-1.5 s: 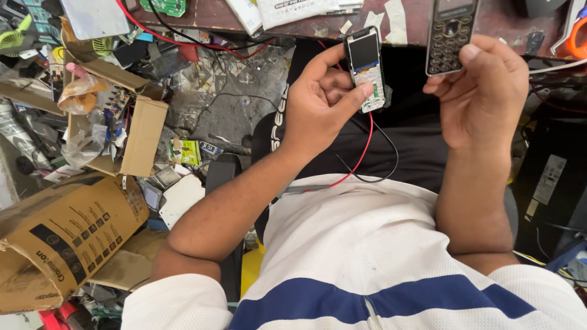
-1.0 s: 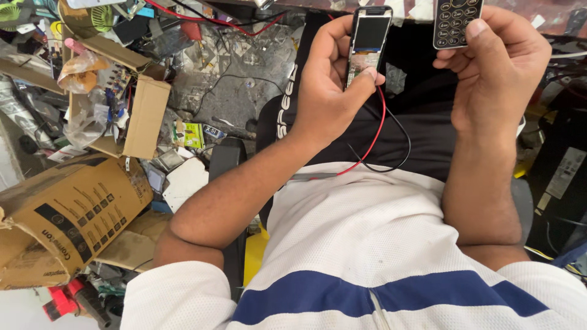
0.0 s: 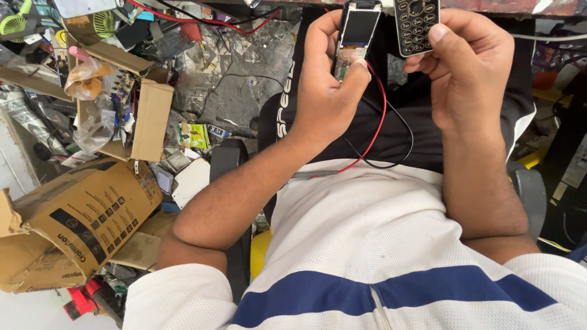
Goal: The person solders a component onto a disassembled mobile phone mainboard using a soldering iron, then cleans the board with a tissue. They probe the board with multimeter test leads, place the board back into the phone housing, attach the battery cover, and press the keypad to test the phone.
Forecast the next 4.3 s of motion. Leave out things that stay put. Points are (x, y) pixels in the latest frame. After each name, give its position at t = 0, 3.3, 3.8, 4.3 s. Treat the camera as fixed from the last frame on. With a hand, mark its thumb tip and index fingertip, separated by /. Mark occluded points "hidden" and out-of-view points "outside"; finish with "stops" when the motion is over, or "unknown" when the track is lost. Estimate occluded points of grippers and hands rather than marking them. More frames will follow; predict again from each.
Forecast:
opened phone with exposed mainboard and screen: (355, 43) (385, 64) (389, 64) (382, 56)
left hand: (361, 64)/(350, 24) (387, 74)/(382, 37) (391, 76)/(385, 42) (384, 72)/(372, 36)

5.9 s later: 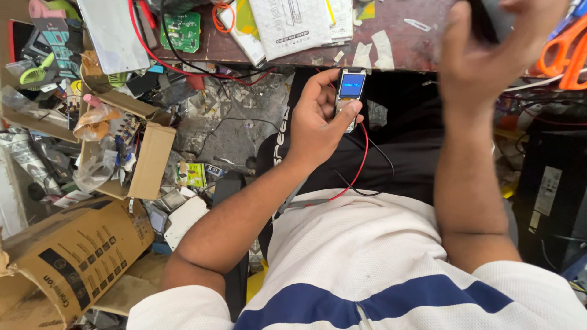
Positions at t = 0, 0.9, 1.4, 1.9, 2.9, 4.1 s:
opened phone with exposed mainboard and screen: (349, 97) hidden hidden (492, 65) (368, 58) (428, 22)
left hand: (355, 105)/(342, 76) (400, 253)/(388, 235) unknown
right hand: (444, 18)/(482, 6) (387, 72)/(396, 64) (382, 69)/(389, 63) (382, 67)/(389, 65) (441, 37)/(442, 27) (430, 42)/(425, 11)

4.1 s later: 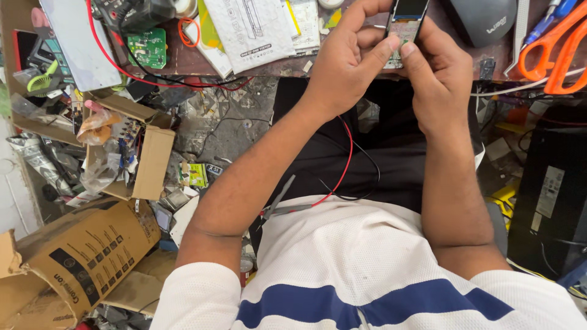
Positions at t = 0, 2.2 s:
opened phone with exposed mainboard and screen: (405, 25) (391, 18)
right hand: (406, 46)/(401, 12) outside

